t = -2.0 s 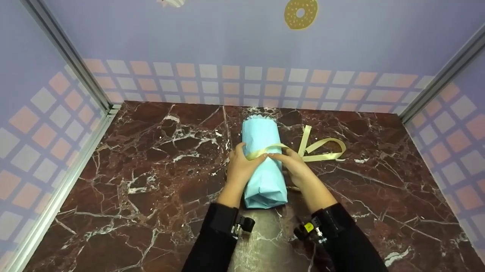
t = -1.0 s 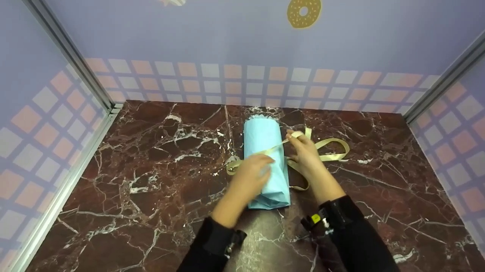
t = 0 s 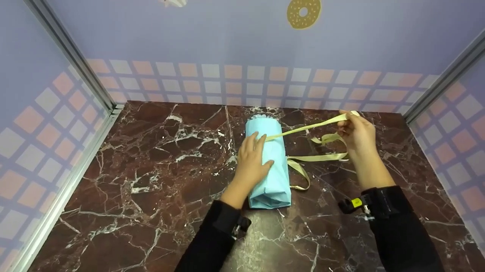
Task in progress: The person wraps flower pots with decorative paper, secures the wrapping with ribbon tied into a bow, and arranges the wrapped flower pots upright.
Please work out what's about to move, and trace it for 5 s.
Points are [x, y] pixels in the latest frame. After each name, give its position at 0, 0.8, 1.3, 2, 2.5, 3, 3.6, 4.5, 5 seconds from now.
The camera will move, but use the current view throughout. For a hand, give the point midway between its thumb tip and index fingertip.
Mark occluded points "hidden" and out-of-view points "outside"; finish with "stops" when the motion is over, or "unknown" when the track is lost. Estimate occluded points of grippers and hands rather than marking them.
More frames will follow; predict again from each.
yellow satin ribbon: [296, 131] [291, 135] [292, 158] [287, 150] [285, 152] [284, 153] [282, 150] [274, 150] [272, 149]
right hand: [339, 110] [334, 124] [292, 159] [289, 158] [289, 152] [291, 165] [274, 140] [256, 128] [288, 113]

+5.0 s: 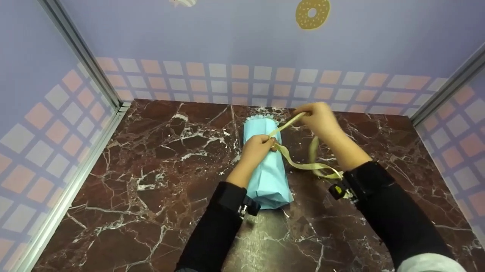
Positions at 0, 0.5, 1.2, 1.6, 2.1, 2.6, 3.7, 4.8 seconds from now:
yellow satin ribbon: [283, 149] [281, 149] [277, 141] [276, 138] [273, 138] [269, 138] [268, 141] [267, 147]
left hand: [273, 139] [274, 140] [271, 137] [268, 136] [266, 136] [266, 135] [261, 145] [249, 139]

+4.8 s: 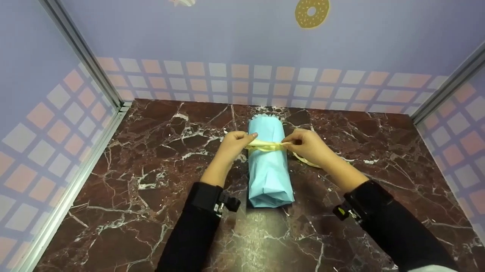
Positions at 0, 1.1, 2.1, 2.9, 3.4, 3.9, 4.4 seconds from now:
yellow satin ribbon: [268, 146] [271, 144] [273, 146] [273, 148] stops
left hand: [249, 138] [223, 125] [189, 125] [167, 128] [161, 137] [180, 138] [245, 145]
right hand: [280, 142] [318, 130] [335, 132] [330, 147] [327, 157] [316, 170] [298, 157]

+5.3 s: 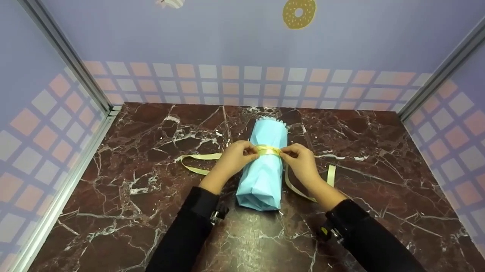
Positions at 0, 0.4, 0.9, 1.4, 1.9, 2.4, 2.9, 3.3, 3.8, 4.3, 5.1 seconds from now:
left hand: [255, 152] [245, 149] [251, 146] [247, 151] [245, 154] [244, 156] [245, 151] [245, 150] [244, 153] stops

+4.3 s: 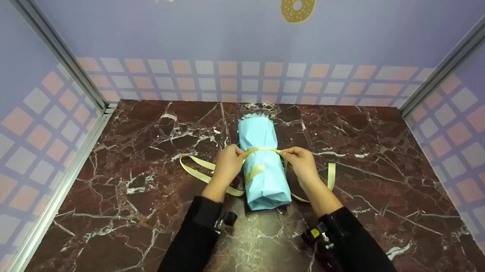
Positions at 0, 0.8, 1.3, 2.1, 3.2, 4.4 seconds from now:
left hand: [241, 152] [240, 154] [243, 151] [243, 159] [263, 129] [268, 126]

